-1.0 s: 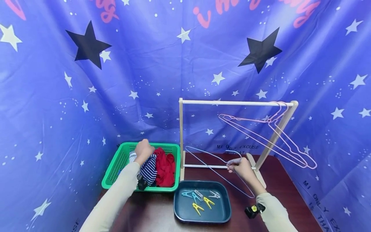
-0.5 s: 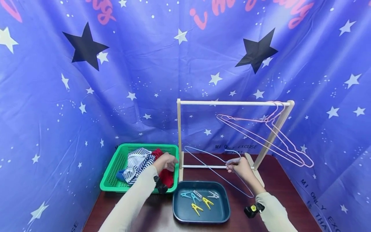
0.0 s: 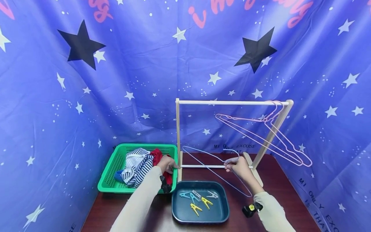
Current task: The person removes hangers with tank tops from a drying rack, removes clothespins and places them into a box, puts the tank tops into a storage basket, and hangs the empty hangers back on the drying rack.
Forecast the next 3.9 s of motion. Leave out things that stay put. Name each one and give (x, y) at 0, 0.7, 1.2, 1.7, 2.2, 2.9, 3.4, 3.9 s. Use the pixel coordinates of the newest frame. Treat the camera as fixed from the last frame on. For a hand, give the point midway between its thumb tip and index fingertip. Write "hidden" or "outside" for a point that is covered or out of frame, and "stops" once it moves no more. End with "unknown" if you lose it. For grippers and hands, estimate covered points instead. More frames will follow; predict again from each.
light blue wire hanger: (221, 168) (228, 158) (245, 129) (247, 128) (246, 129) (252, 128) (255, 129) (256, 130)
right hand: (231, 166) (239, 155) (257, 124) (259, 121) (257, 123) (263, 121) (266, 123) (267, 122)

